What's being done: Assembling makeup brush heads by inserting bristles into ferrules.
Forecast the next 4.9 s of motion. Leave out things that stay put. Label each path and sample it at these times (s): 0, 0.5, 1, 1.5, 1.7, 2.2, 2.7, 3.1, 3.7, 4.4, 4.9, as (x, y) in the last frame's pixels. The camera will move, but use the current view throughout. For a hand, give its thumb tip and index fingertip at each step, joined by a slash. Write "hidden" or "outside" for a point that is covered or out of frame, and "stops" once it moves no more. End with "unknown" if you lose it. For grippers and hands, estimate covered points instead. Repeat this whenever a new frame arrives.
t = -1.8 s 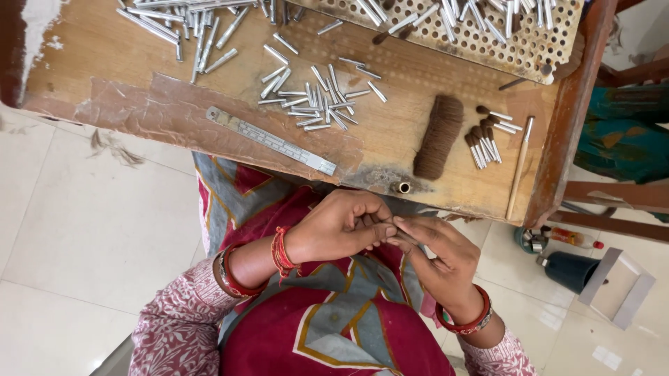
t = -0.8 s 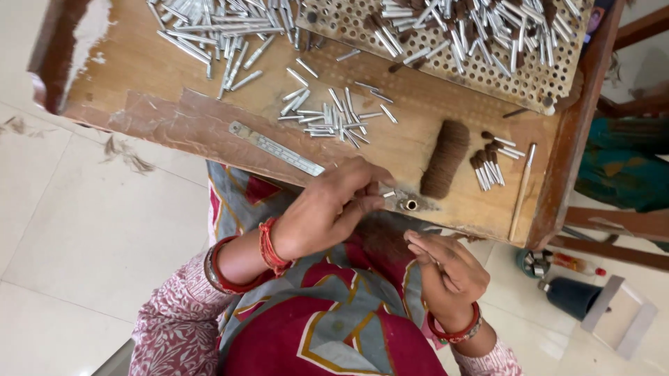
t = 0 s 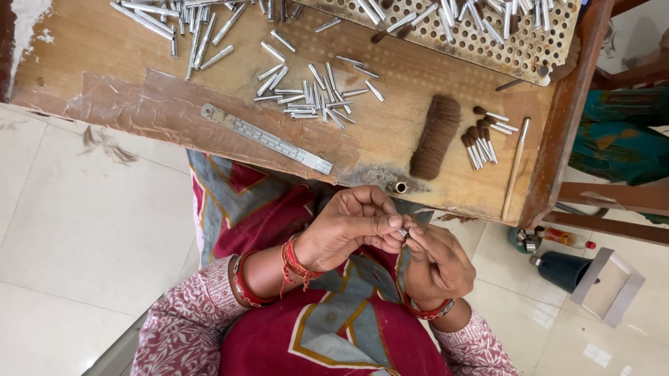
wooden stick with metal tip: (515, 168) (515, 168) (515, 168) (515, 168) (515, 168) (515, 168) (515, 168) (515, 168) (533, 173) (422, 222) (514, 201)
silver metal ferrule: (402, 232) (395, 219) (399, 218) (397, 216) (398, 217) (402, 225) (403, 216) (399, 212) (373, 178) (385, 186) (387, 187)
small tuft of brown bristles: (408, 236) (403, 224) (408, 225) (414, 229) (413, 227) (412, 232) (416, 224) (411, 222) (387, 188) (377, 177) (393, 177)
left hand: (389, 217)/(392, 217) (386, 207)/(384, 203) (388, 211)/(388, 204) (388, 213)/(386, 205) (389, 217)/(390, 204) (390, 219)/(393, 212) (388, 213)/(388, 206) (396, 216)/(400, 200) (368, 181)/(374, 175) (378, 190)/(381, 180) (384, 196)/(388, 178)
right hand: (412, 233)/(417, 227) (406, 227)/(409, 215) (409, 231)/(410, 212) (404, 240)/(427, 197) (412, 236)/(417, 213) (412, 237)/(415, 219) (397, 247)/(422, 214) (405, 222)/(416, 208) (529, 168)/(559, 145) (412, 221)/(410, 202) (512, 212)/(520, 173)

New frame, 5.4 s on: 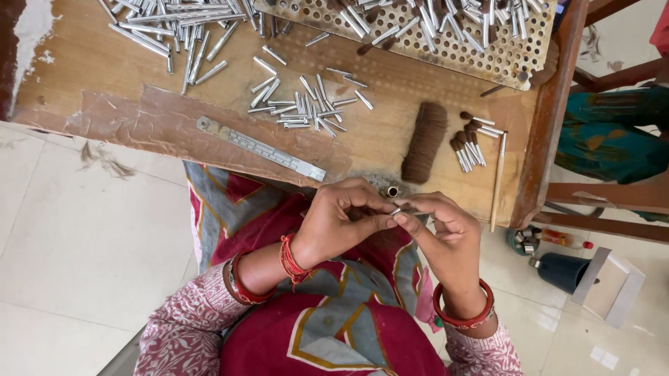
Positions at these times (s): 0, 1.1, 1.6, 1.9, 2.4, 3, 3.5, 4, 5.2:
steel ruler: (261, 148) (261, 148) (271, 156) (275, 157) stops
silver metal ferrule: (395, 212) (394, 214) (343, 203) (336, 201) (330, 202) (333, 217) (333, 217) (338, 223) (334, 205)
small tuft of brown bristles: (403, 207) (399, 203) (331, 197) (324, 194) (318, 193) (330, 204) (338, 206) (342, 215) (322, 199)
left hand: (392, 222)/(390, 210) (364, 255)/(377, 244) (300, 209)/(302, 174) (300, 209)/(307, 179) (298, 210)/(308, 181) (333, 227)/(332, 211) (337, 222)/(339, 210) (341, 233)/(344, 224) (307, 183)/(309, 172)
right hand: (401, 219)/(403, 204) (395, 223)/(395, 218) (355, 212)/(353, 197) (349, 208)/(346, 195) (343, 209)/(339, 195) (350, 226)/(354, 220) (362, 216)/(358, 205) (352, 218)/(348, 212) (347, 212)/(344, 202)

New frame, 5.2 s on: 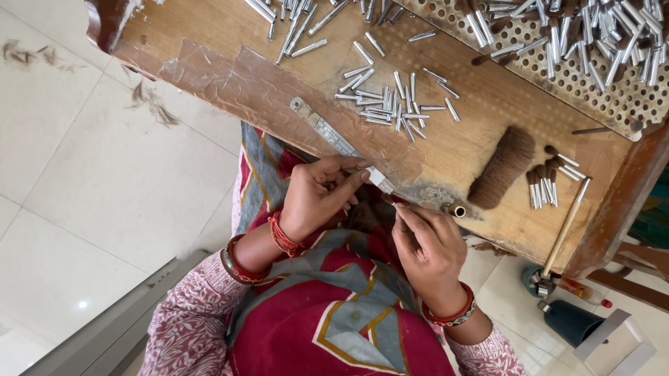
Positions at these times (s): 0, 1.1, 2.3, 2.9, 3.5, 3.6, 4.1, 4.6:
steel ruler: (342, 145) (357, 134) stops
silver metal ferrule: (398, 208) (529, 200) hidden hidden (539, 196) stops
small tuft of brown bristles: (387, 198) (520, 184) hidden hidden (528, 181) stops
small tuft of brown bristles: hidden hidden (488, 191) (489, 192) (469, 208) (467, 209) (475, 215) (483, 205)
left hand: (364, 177)/(367, 166) (414, 179)/(417, 162) (478, 199)/(488, 185) (474, 196)/(480, 185) (489, 185)/(497, 172) (478, 186)/(483, 172) (447, 195)/(449, 181) (502, 189)/(506, 177)
right hand: (399, 216)/(402, 206) (518, 212)/(529, 199) (493, 202)/(500, 192) (497, 205)/(508, 196) (470, 223)/(477, 206) (472, 225)/(473, 209) (469, 223)/(475, 214) (485, 216)/(494, 201)

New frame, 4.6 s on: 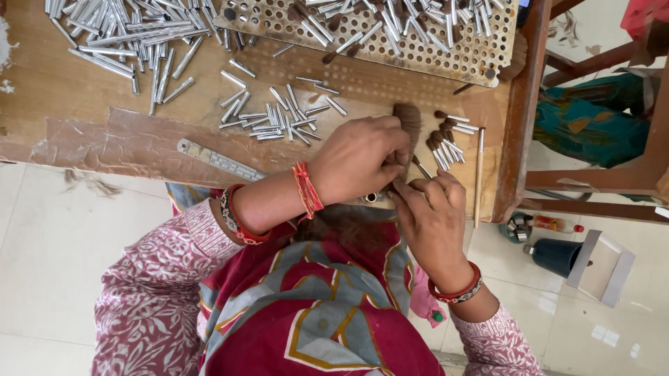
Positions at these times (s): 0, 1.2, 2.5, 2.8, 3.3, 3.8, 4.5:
small tuft of brown bristles: (391, 188) (383, 196) (381, 232) (378, 232) (381, 203) (372, 200) (370, 212)
small brass shaping cup: (371, 197) (371, 197) (371, 197) (371, 197) (367, 201) (367, 202) (366, 214)
left hand: (398, 169)/(396, 158) (394, 167)/(396, 158) (373, 229)/(370, 226) (371, 236)/(373, 236) (360, 207)/(363, 189) (360, 207)/(367, 192) (361, 221)/(364, 177)
right hand: (398, 197)/(397, 182) (391, 205)/(391, 195) (373, 241)/(382, 217) (380, 240)/(380, 228) (389, 207)/(390, 199) (376, 212)/(377, 193) (373, 228)/(380, 200)

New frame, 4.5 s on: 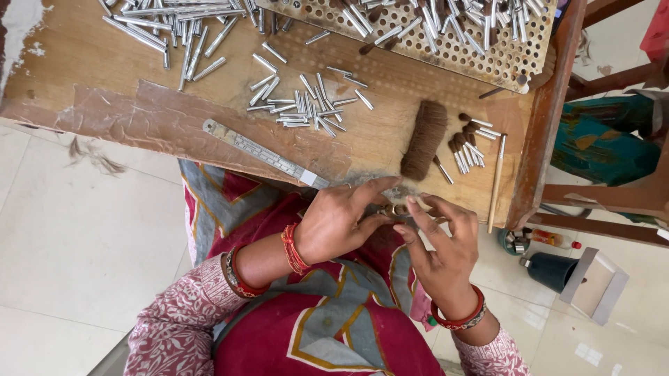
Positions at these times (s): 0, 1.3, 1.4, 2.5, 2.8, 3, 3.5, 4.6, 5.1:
small tuft of brown bristles: (397, 210) (399, 193) (398, 196) (400, 193) (397, 191) (411, 193) (400, 225) (391, 229) (407, 221)
small brass shaping cup: (396, 211) (399, 194) (398, 196) (397, 193) (395, 195) (398, 190) stops
left hand: (386, 219)/(396, 175) (396, 211)/(388, 190) (397, 211)/(390, 189) (389, 204)/(387, 190) (392, 206)/(389, 194) (393, 216)/(386, 190) (388, 222)/(397, 226) (388, 229)/(390, 232) (330, 127)/(330, 125)
right hand: (397, 227)/(410, 199) (403, 208)/(400, 184) (404, 207)/(398, 184) (398, 201)/(400, 184) (401, 197)/(401, 188) (422, 199)/(421, 190) (410, 227)/(411, 217) (402, 239)/(400, 226) (413, 230)/(411, 217)

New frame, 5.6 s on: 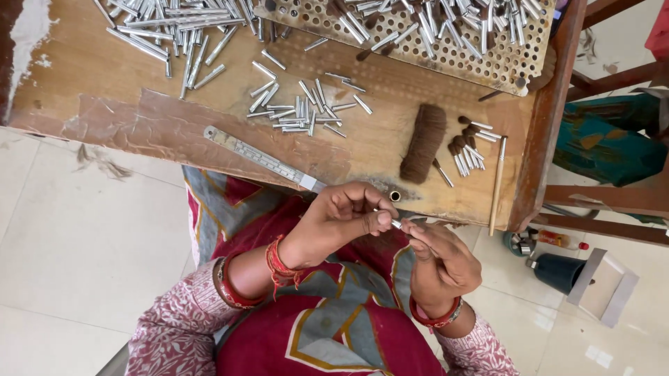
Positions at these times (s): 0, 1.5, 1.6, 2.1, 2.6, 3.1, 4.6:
silver metal ferrule: (393, 221) (391, 221) (392, 220) (395, 226) (391, 220) (395, 228) (362, 177)
small tuft of brown bristles: (405, 228) (400, 225) (401, 225) (403, 230) (406, 232) (405, 234) (376, 189)
left hand: (385, 221)/(390, 214) (382, 214)/(382, 209) (381, 215)/(383, 210) (382, 221)/(383, 215) (381, 220)/(381, 209) (382, 223)/(384, 215) (355, 180)/(359, 172)
right hand: (414, 235)/(417, 227) (401, 232)/(404, 216) (403, 230)/(406, 213) (403, 235)/(406, 214) (402, 244)/(414, 210) (406, 241)/(410, 223) (503, 176)/(528, 159)

